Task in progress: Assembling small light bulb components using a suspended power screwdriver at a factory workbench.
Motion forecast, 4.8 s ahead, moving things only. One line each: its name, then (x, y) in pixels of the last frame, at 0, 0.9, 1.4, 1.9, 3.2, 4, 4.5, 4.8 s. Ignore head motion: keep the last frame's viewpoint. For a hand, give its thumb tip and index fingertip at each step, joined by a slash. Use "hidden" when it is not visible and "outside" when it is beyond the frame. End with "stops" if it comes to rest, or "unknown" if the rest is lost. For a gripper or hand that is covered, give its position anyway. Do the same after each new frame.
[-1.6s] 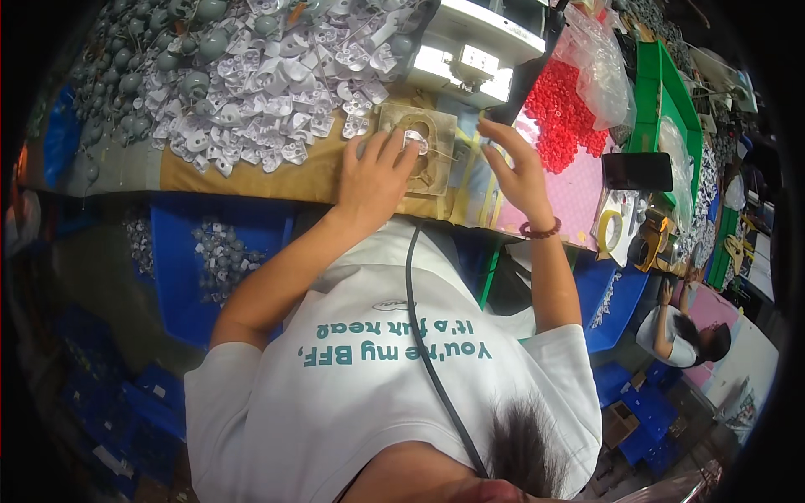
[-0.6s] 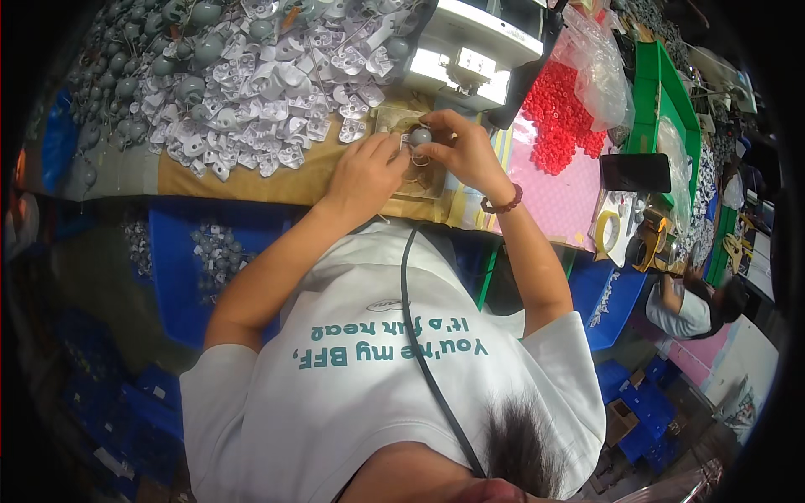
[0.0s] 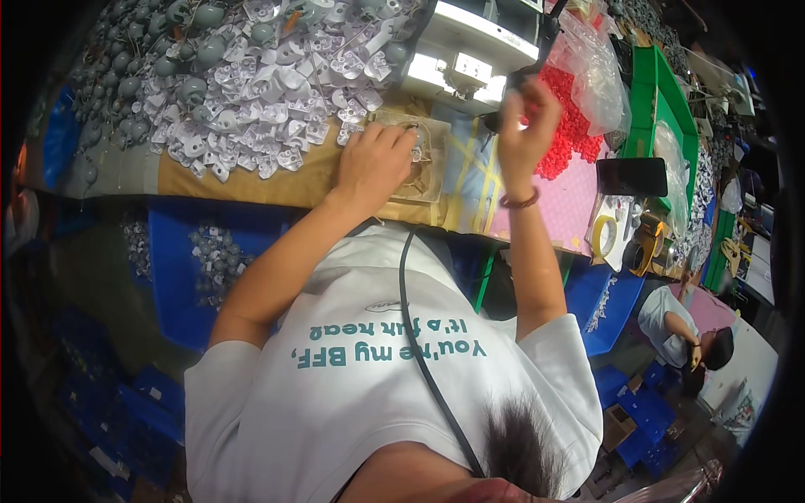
black electric screwdriver: (528, 69) (529, 24) (514, 86) (499, 128) (538, 70) stops
white plastic housing: hidden hidden hidden hidden hidden hidden (338, 129) (352, 121)
left hand: (406, 160)/(413, 137) (408, 160)/(414, 136) (410, 159)/(408, 142) (409, 159)/(411, 139) (405, 163)/(409, 143) (352, 195)/(360, 173) (330, 178)/(340, 157) (343, 151)/(356, 132)
right hand: (498, 98)/(520, 81) (473, 26)/(476, 38) (434, 102)/(463, 61) (414, 138)/(431, 109) (424, 124)/(423, 120) (489, 134)/(480, 127) (533, 165)/(527, 151) (540, 133)/(536, 122)

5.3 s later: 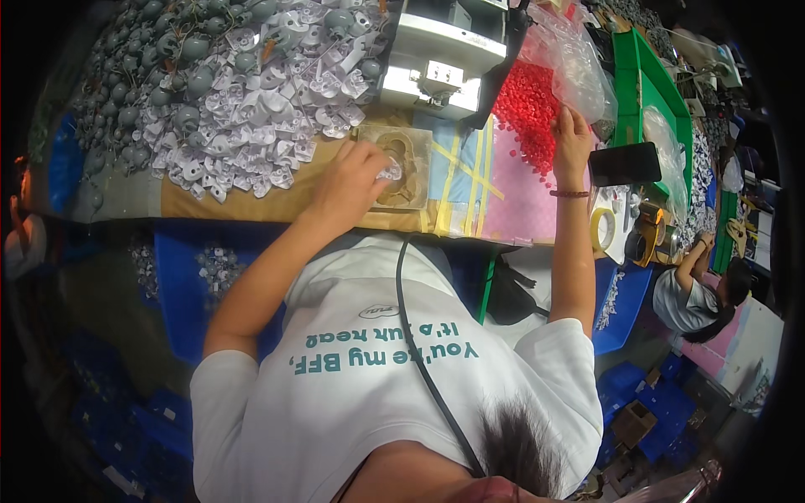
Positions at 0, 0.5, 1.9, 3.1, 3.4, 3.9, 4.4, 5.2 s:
gray ball with wire: hidden hidden hidden (313, 42) (335, 117) (370, 214) (368, 201) hidden
white plastic housing: hidden hidden hidden hidden hidden (301, 194) (308, 193) (338, 153)
left hand: (383, 180)/(384, 162) (349, 107)/(349, 89) outside (322, 58)/(334, 17) (337, 146)/(361, 98) (380, 223)/(378, 205) (336, 212)/(333, 194) (370, 198)/(376, 165)
right hand: (565, 110)/(558, 105) (554, 110)/(555, 109) (396, 173)/(395, 158) (424, 126)/(432, 99) (399, 124)/(391, 87) (408, 177)/(395, 165) (405, 182)/(401, 170) (398, 195)/(399, 180)

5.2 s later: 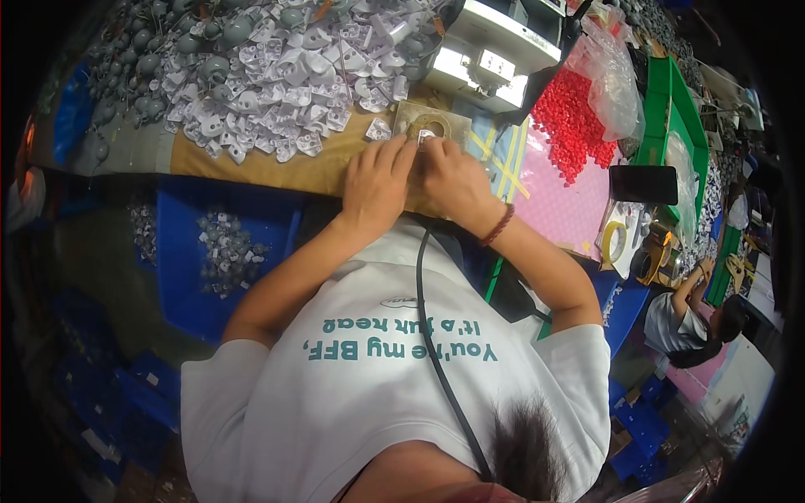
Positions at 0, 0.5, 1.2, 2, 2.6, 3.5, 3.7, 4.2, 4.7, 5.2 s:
black electric screwdriver: (552, 73) (552, 73) (552, 73) (552, 73) (552, 73) (548, 71) (601, 87) (577, 29) (551, 85) (532, 124)
gray ball with wire: hidden hidden (491, 140) (491, 134) (437, 138) (435, 126) stops
right hand: (428, 179)/(431, 164) (442, 175)/(431, 153) (475, 155)/(479, 135) (480, 136)/(475, 126) (437, 150)/(439, 121) (527, 76)/(534, 63) (566, 77)/(609, 81) (522, 18)/(535, 16) (465, 95)/(513, 48) (439, 128)/(456, 95)

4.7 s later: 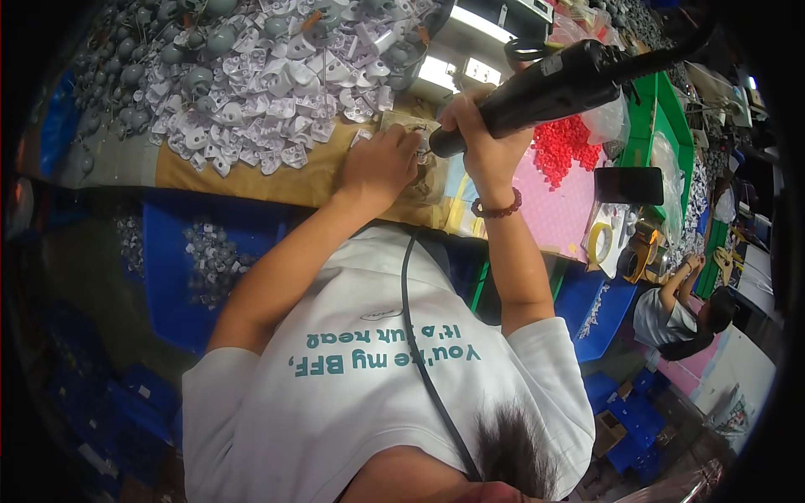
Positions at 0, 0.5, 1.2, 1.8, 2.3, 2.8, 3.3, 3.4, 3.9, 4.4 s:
black electric screwdriver: (538, 94) (519, 134) (545, 113) (536, 79) stops
white plastic housing: (421, 151) (421, 152) (422, 153) (419, 157) (420, 154) (422, 156) (324, 200) (252, 246) hidden hidden
gray ball with wire: (420, 140) (421, 140) (423, 140) (421, 145) (421, 144) (424, 145) (330, 193) (261, 237) hidden hidden
white plastic housing: (361, 137) (361, 137) (361, 137) (361, 137) (361, 137) (361, 137) (361, 137) (361, 137) (361, 143) (417, 156)
small red plastic piece: hidden hidden hidden hidden hidden hidden hidden hidden (553, 191) (524, 181)
left hand: (411, 160)/(417, 136) (409, 162)/(414, 144) (411, 161)/(410, 136) (411, 165)/(417, 141) (411, 164)/(418, 141) (411, 165)/(423, 143) (312, 211)/(320, 187) (256, 235)/(259, 214) (352, 161)/(357, 141) (409, 166)/(416, 148)
right hand: (452, 105)/(501, 57) (426, 139)/(443, 106) (472, 112)/(495, 97) (432, 138)/(431, 130) (445, 111)/(436, 115) (458, 105)/(446, 108) (516, 153)/(510, 149) (546, 173)/(546, 168) (550, 192)/(553, 188) (473, 162)/(476, 155)

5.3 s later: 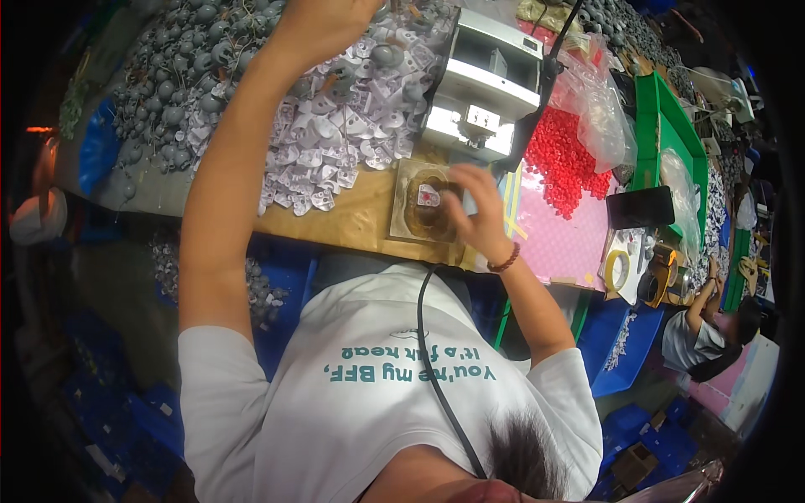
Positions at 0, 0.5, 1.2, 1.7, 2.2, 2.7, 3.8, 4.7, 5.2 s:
black electric screwdriver: (532, 111) (532, 111) (532, 111) (532, 111) (532, 111) (532, 111) (534, 115) (522, 99) (511, 143)
gray ball with wire: hidden (395, 147) (406, 233) (449, 219) (486, 207) (472, 176) (433, 182) (434, 182) hidden
left hand: (369, 17)/(369, 16) (411, 146)/(405, 154) (411, 236)/(413, 222) (412, 223)/(425, 194) (414, 221)/(430, 196) (413, 220)/(427, 198) (426, 201)/(433, 181) stops
right hand: (448, 195)/(450, 176) (432, 159)/(437, 128) (438, 209)/(427, 196) (446, 219)/(432, 203) (473, 206)/(481, 197) (469, 187)/(466, 168) (520, 115)/(534, 99) (470, 104)/(494, 68) (443, 155)/(463, 133)

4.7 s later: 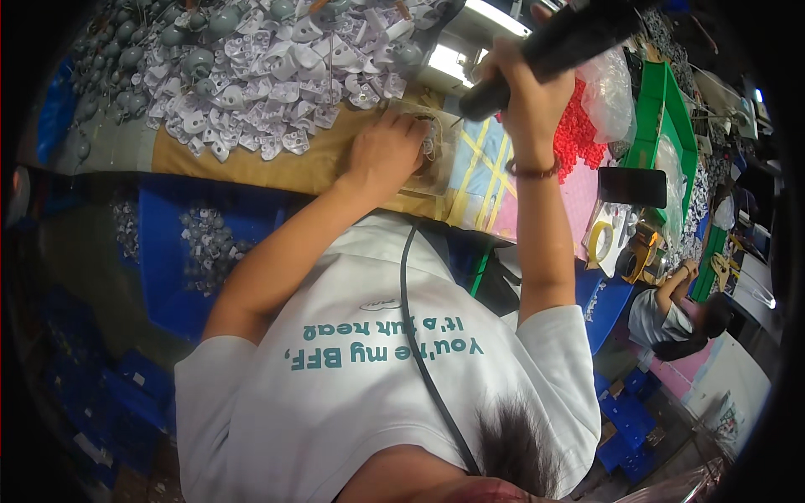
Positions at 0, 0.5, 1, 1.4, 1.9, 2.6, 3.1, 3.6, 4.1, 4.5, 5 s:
black electric screwdriver: (553, 53) (542, 96) (543, 115) (530, 143) (572, 116) (547, 76) stops
left hand: (417, 149)/(422, 128) (417, 150)/(421, 128) (417, 148)/(419, 132) (416, 149)/(421, 133) (416, 146)/(420, 123) (417, 153)/(420, 130) (421, 154)/(428, 134) (413, 154)/(426, 138) (255, 142)/(260, 114) (306, 81)/(313, 65) (333, 181)/(359, 160)
right hand: (492, 45)/(523, 15) (455, 97)/(482, 76) (452, 110)/(469, 94) (438, 132)/(471, 98) (501, 100)/(509, 95) (436, 125)/(436, 121) (467, 107)/(453, 107) (467, 104)/(452, 102) (460, 143)/(447, 140) (531, 189)/(529, 184) (552, 175)/(555, 174)

